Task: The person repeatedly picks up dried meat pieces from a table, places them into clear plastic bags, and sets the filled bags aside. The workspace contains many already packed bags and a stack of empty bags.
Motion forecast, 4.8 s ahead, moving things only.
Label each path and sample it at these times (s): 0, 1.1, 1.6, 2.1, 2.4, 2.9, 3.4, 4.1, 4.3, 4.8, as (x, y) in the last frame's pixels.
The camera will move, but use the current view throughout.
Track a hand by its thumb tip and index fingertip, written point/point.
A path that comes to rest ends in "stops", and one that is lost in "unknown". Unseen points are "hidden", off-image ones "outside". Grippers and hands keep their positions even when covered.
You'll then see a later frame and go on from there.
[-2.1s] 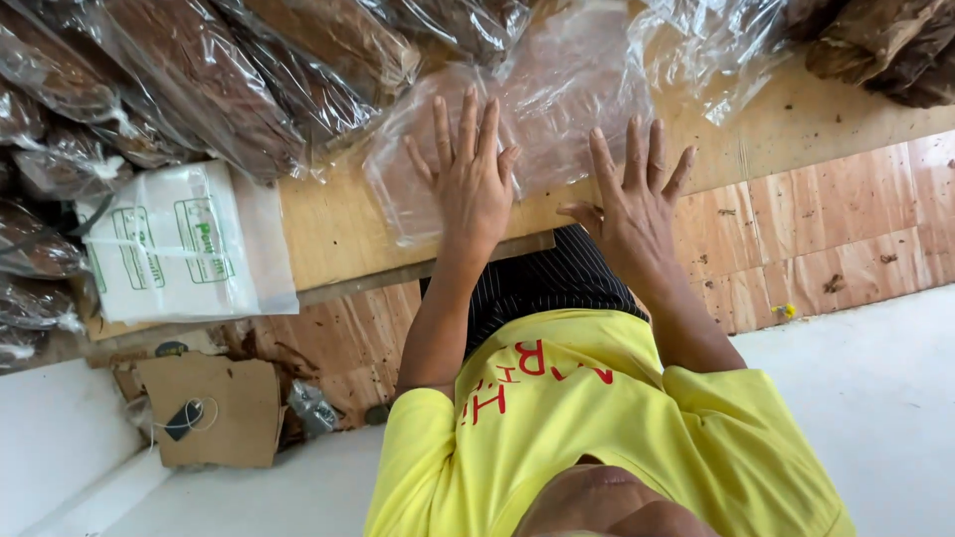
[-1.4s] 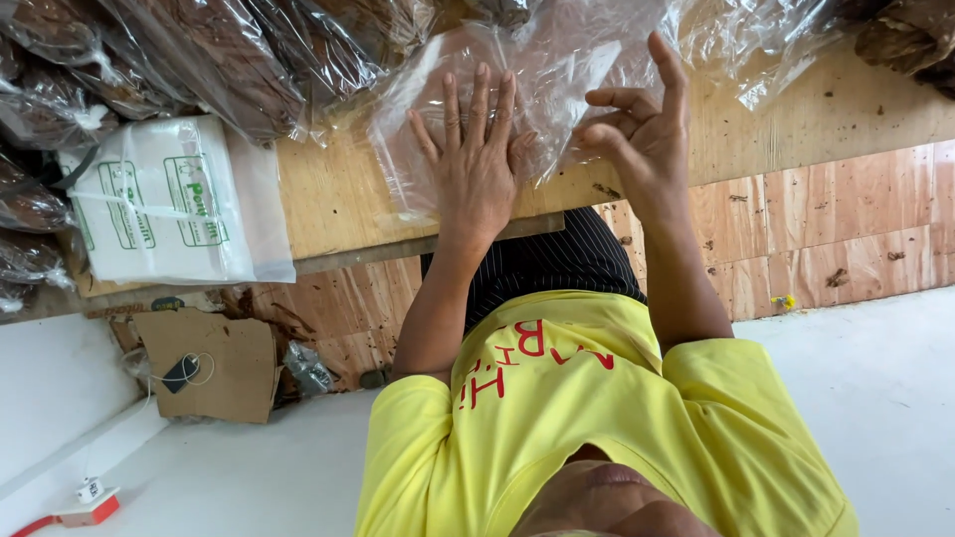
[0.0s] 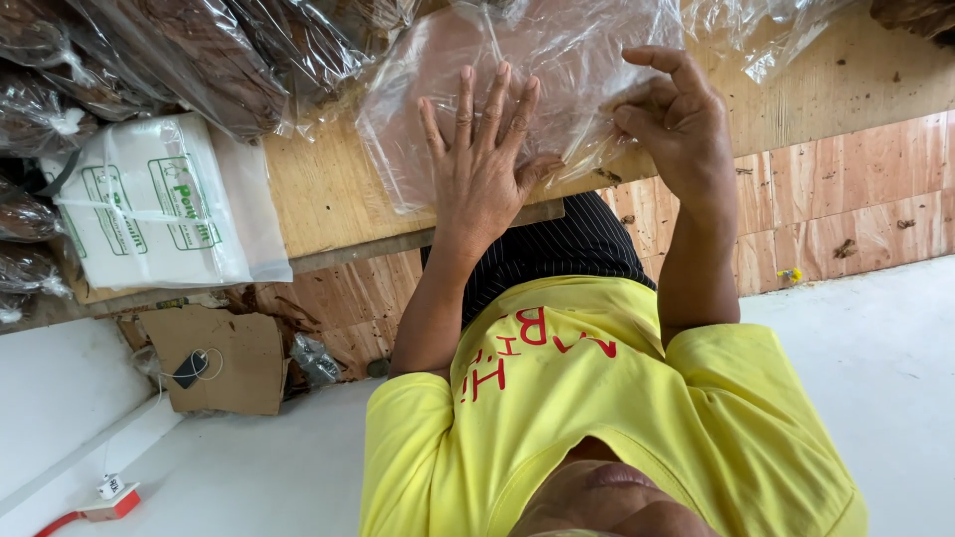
clear plastic bag: (575, 82) (577, 87) (578, 82) (587, 67) (601, 67) (602, 70) (604, 74) (610, 101) (614, 100) (605, 126)
left hand: (564, 161)/(534, 83) (559, 172)/(534, 102) (556, 170)/(531, 103) (558, 168)/(535, 100) (560, 172)/(538, 101) (560, 171)/(537, 103) (561, 172)/(538, 104) (609, 139)/(607, 135) (585, 132)/(593, 134) (566, 127)/(564, 133)
right hand: (617, 113)/(627, 60) (626, 109)/(622, 87) (628, 92)/(638, 59) (622, 111)/(675, 30) (649, 88)/(687, 62) (660, 74)/(703, 29) (648, 97)/(692, 42) (609, 156)/(657, 136) (610, 161)/(661, 144) (654, 141)/(639, 161)

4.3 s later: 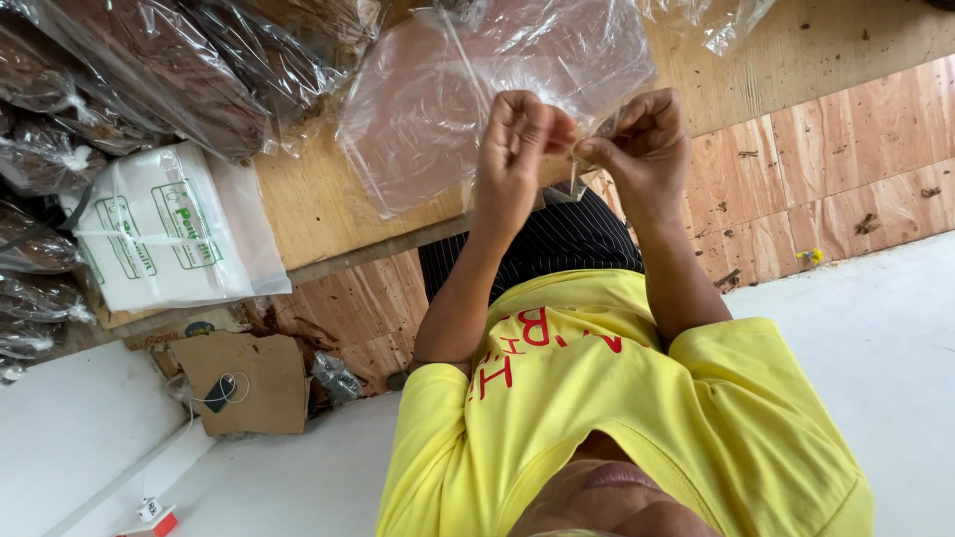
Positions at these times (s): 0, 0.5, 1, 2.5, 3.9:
clear plastic bag: (564, 82) (562, 109) (575, 54) (581, 66) (557, 88)
brown dried roll: outside outside outside (788, 88) (619, 180)
left hand: (545, 117)/(554, 118) (527, 115)/(526, 120) (525, 112)/(568, 68) (546, 119)/(571, 47) (565, 189)/(655, 184)
right hand: (578, 145)/(625, 123) (623, 122)/(607, 142) (651, 115)/(638, 75) (812, 148)/(869, 99) (646, 200)/(644, 205)

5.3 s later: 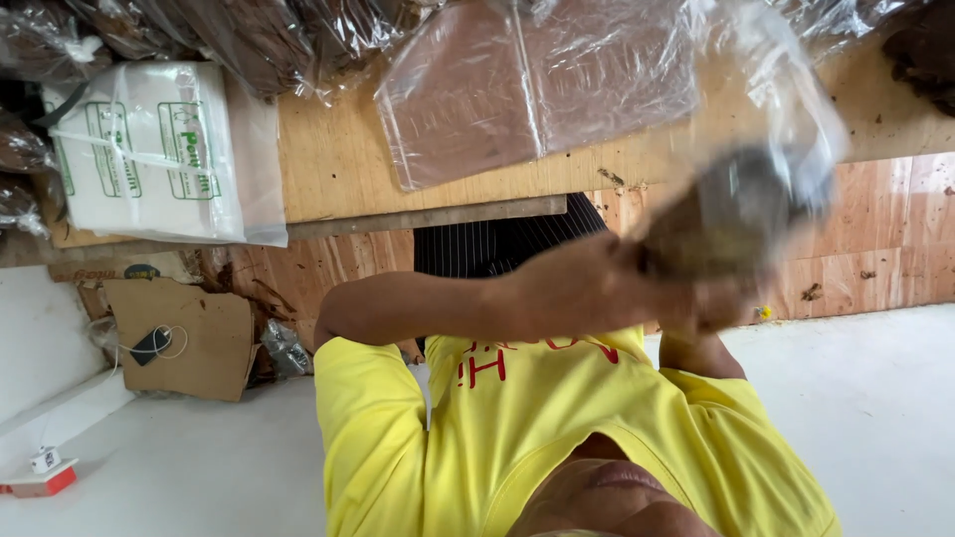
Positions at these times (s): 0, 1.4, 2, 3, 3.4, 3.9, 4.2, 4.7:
clear plastic bag: (768, 127) (626, 156) (567, 159) (627, 95) (638, 82) (619, 77) (631, 83) (643, 135)
brown dried roll: (724, 216) (624, 186) (592, 207) (618, 102) (629, 98) (608, 77) (619, 91) (634, 125)
left hand: (657, 280)/(687, 293) (589, 197)/(563, 166) (448, 4)/outside (627, 228)/(587, 168) (593, 168)/(598, 159) (636, 214)/(649, 200) (607, 226)/(625, 216) (636, 309)/(645, 296)
right hand: (640, 238)/(643, 233) (631, 220)/(707, 136) (625, 239)/(665, 153) (604, 168)/(610, 114) (600, 166)/(618, 113) (595, 138)/(623, 85) (628, 129)/(647, 86) (632, 145)/(669, 81)

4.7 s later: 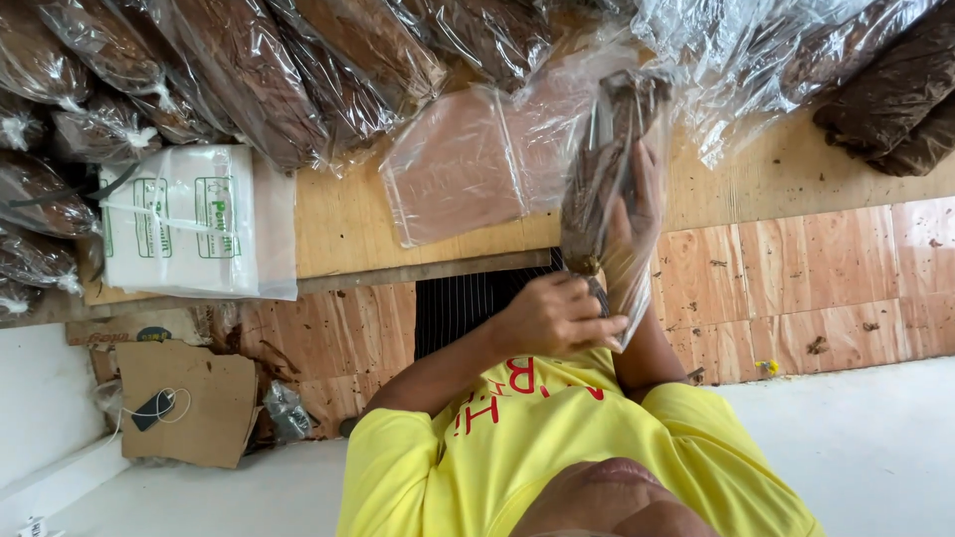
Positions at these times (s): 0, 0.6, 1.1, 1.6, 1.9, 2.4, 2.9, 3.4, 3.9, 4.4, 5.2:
clear plastic bag: (612, 186) (589, 191) (574, 205) (588, 221) (575, 196) (532, 168) (539, 154) (492, 103) (497, 102) (519, 88) (762, 212)
brown dried roll: (604, 179) (582, 191) (564, 196) (573, 206) (560, 178) (515, 166) (533, 150) (466, 94) (497, 102) (523, 89) (762, 212)
left hand: (619, 340)/(628, 329) (503, 123)/(514, 134) (564, 156)/(549, 107) (586, 176)/(575, 164) (560, 156)/(563, 156) (512, 137)/(523, 127) (534, 141)/(550, 126) (507, 111)/(501, 82) (553, 126)/(549, 109) (572, 133)/(562, 136) (645, 270)/(611, 297)
right hand: (603, 194)/(631, 143) (595, 210)/(605, 161) (583, 219)/(585, 172) (573, 223)/(574, 181) (557, 215)/(573, 175) (568, 226)/(569, 186) (583, 220)/(622, 148) (614, 207)/(676, 140) (563, 214)/(596, 124) (593, 254)/(601, 187) (794, 173)/(895, 145)

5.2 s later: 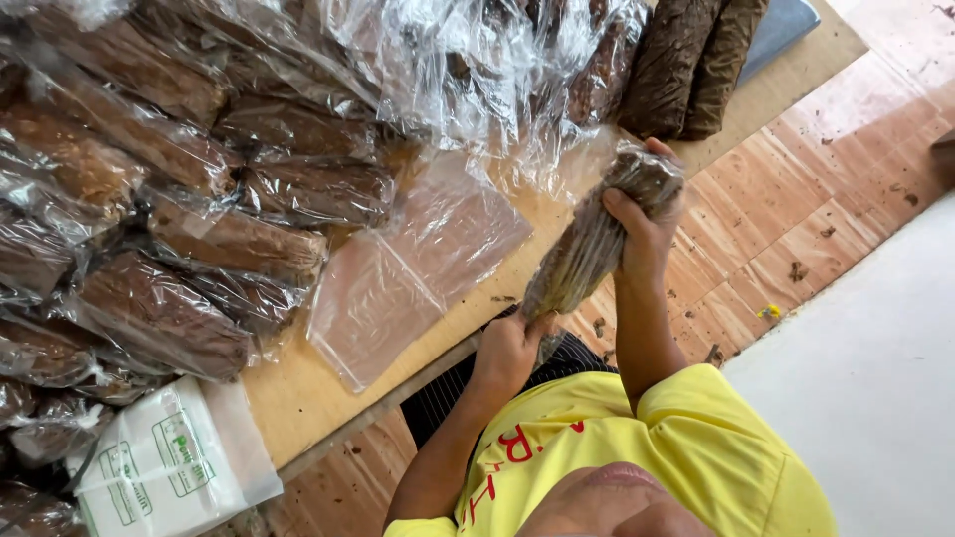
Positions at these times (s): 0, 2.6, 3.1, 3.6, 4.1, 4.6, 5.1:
left hand: (552, 313)/(539, 348) (532, 284)/(530, 286) (532, 280)/(530, 286) (495, 288)/(497, 277) (438, 268)/(397, 244) (432, 278)/(390, 254) (415, 287)/(399, 277)

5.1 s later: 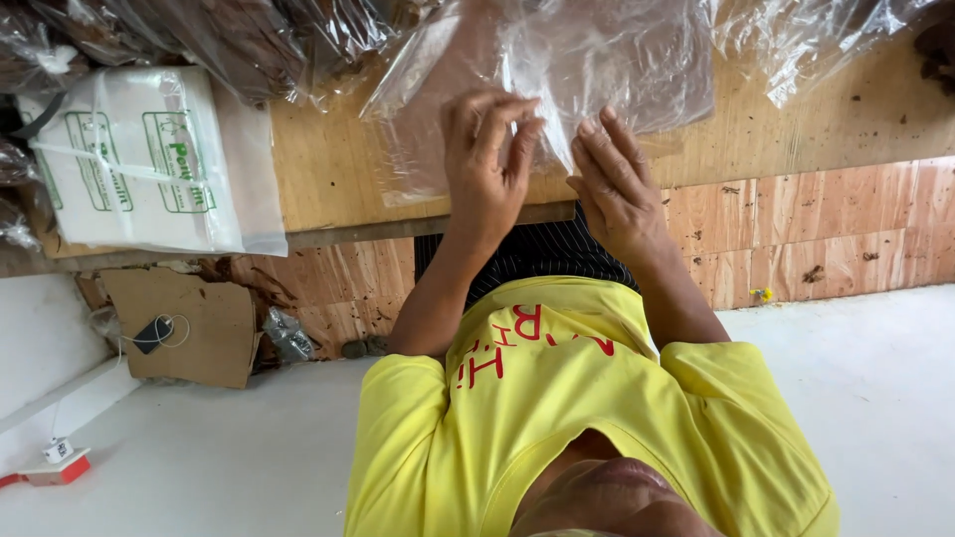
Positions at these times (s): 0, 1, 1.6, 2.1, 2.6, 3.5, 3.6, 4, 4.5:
clear plastic bag: (597, 78) (584, 102) (645, 74) (655, 73) (657, 76) (551, 73) (556, 74) (559, 75) (612, 78)
dark brown dried roll: (939, 52) hidden hidden hidden outside (693, 156) (688, 151) (642, 161) (630, 144)
left hand: (538, 121)/(528, 96) (549, 148)/(539, 155) (568, 122)/(613, 84) (577, 123)/(628, 92) (587, 127)/(632, 84) (582, 103)/(680, 85) (590, 117)/(691, 106) (598, 166)/(703, 174) (617, 197)/(679, 186)
right hand: (568, 173)/(574, 143) (627, 103)/(634, 103) unknown

